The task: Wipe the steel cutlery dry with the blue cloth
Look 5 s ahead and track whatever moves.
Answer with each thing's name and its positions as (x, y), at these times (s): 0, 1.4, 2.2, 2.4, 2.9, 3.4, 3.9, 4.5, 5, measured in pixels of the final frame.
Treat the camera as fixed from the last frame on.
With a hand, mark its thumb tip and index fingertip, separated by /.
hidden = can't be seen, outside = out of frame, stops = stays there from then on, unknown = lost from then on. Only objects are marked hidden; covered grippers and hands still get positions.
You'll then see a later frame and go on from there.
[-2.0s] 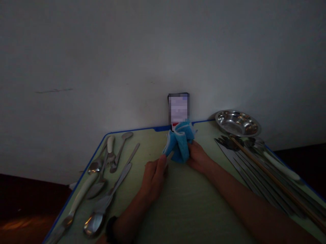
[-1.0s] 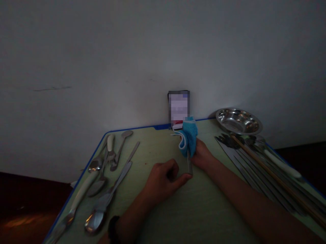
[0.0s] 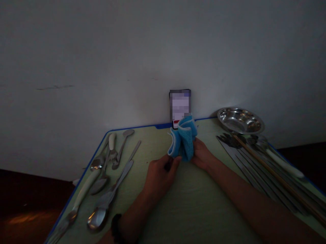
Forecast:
blue cloth: (183, 138) (181, 138) (190, 133) (191, 132) (195, 133) (188, 133) (189, 133) (187, 133) (190, 133)
round-bowled steel spoon: (183, 141) (187, 130) (186, 155) (184, 153) stops
left hand: (180, 159)/(173, 171) (177, 157)/(177, 166) (182, 180)/(174, 187) (182, 170)/(186, 172) (181, 163)/(176, 180) (178, 160)/(175, 176) (181, 162)/(176, 179) (180, 160)/(175, 177) (183, 164)/(177, 179)
right hand: (183, 136)/(179, 137) (181, 139)/(179, 136) (190, 130)/(190, 131) (192, 130)/(189, 131) (199, 127)/(195, 136) (190, 131)/(187, 132) (191, 130)/(187, 131) (190, 132)/(187, 133) (191, 130)/(189, 138)

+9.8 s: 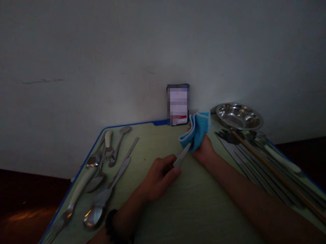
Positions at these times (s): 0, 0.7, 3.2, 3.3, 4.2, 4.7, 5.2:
blue cloth: (196, 131) (195, 131) (210, 176) (209, 184) (201, 199) (202, 161) (181, 149)
round-bowled steel spoon: (186, 148) (193, 152) (166, 167) (167, 170) (171, 174) (204, 173) (179, 170)
left hand: (182, 168)/(175, 177) (192, 177)/(171, 171) (138, 158)/(141, 174) (141, 159)/(144, 173) (155, 163)/(160, 161) (163, 168)/(166, 166) (179, 184)/(176, 191)
right hand: (193, 125)/(193, 129) (193, 128)/(194, 129) (206, 169)/(204, 174) (202, 177)/(201, 180) (193, 190)/(200, 195) (203, 154)/(199, 153) (183, 140)/(180, 140)

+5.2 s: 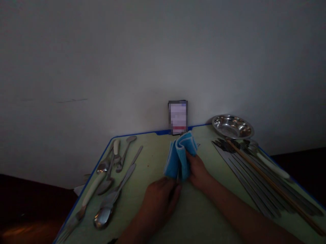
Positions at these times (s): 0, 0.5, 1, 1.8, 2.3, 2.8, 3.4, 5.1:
blue cloth: (180, 156) (182, 154) (181, 154) (186, 154) (186, 150) (186, 151) (186, 151) (187, 175)
round-bowled steel spoon: (178, 175) (175, 171) (179, 173) (180, 173) (181, 169) (176, 168) (179, 167) (161, 153)
left hand: (178, 188)/(176, 195) (174, 187)/(176, 193) (177, 187)/(175, 200) (177, 184)/(175, 201) (176, 183)/(174, 201) (172, 178)/(171, 196) (173, 181)/(171, 199) (157, 174)/(159, 192)
right hand: (182, 148)/(179, 148) (183, 147)/(182, 148) (182, 148)/(182, 149) (188, 145)/(187, 155) (187, 144)/(185, 146) unknown

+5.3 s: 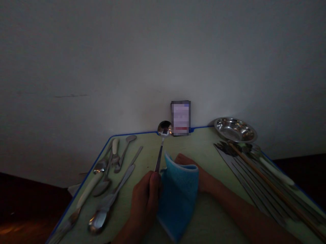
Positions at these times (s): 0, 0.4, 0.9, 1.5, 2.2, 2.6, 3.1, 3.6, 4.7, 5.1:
blue cloth: (178, 195) (178, 179) stops
round-bowled steel spoon: (160, 153) (170, 155) (185, 158) (229, 170) (231, 175) (230, 173) (231, 172) (230, 168) stops
left hand: (157, 174)/(160, 192) (166, 177)/(166, 192) (182, 192)/(182, 179) (174, 185)/(179, 172) (237, 187)/(215, 152) (240, 184)/(217, 151) (237, 178)/(219, 147) (237, 174)/(220, 147) (236, 173)/(221, 147) (233, 169)/(222, 147)
right hand: (176, 165)/(177, 166) (195, 137)/(188, 141) (184, 150)/(183, 159) (226, 161)/(231, 171) (227, 158)/(227, 160) (232, 162)/(228, 151) (230, 160)/(229, 148) (231, 156)/(229, 147) (233, 157)/(231, 150) (231, 151)/(228, 148)

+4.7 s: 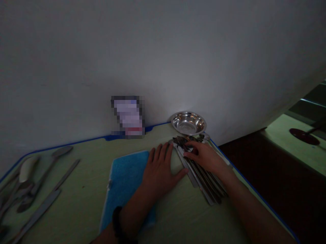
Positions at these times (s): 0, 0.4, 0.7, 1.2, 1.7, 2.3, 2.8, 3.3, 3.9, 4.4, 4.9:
blue cloth: (127, 187) (127, 187) (127, 187) (127, 187) (127, 187) (127, 187) (127, 187) (127, 187) (127, 187) (127, 187) (142, 178)
flat-headed steel spoon: (35, 218) (35, 218) (35, 218) hidden hidden (58, 200) (59, 205) (55, 200) (62, 196) (63, 197) (62, 187)
long steel serving spoon: (54, 189) (54, 189) (54, 189) (54, 189) (54, 189) (62, 187) (73, 186) (67, 183) (63, 181) (41, 187) (41, 187)
left hand: (186, 169)/(175, 145) (182, 166)/(173, 145) (132, 185)/(130, 169) (45, 214)/(50, 196) (46, 208)/(50, 204) (49, 208)/(51, 209) (56, 204)/(62, 201) (51, 201)/(60, 194) (60, 201)/(71, 187) (56, 202)/(70, 187) (32, 171)/(54, 161)
right hand: (185, 153)/(185, 145) (182, 148)/(181, 144) (148, 175)/(145, 164) (119, 190)/(121, 172) (121, 190)/(122, 172) (121, 189)/(122, 172) (122, 189)/(121, 172) (121, 189)/(121, 173) (122, 189)/(120, 173) (121, 189)/(121, 172) (146, 169)/(148, 154)

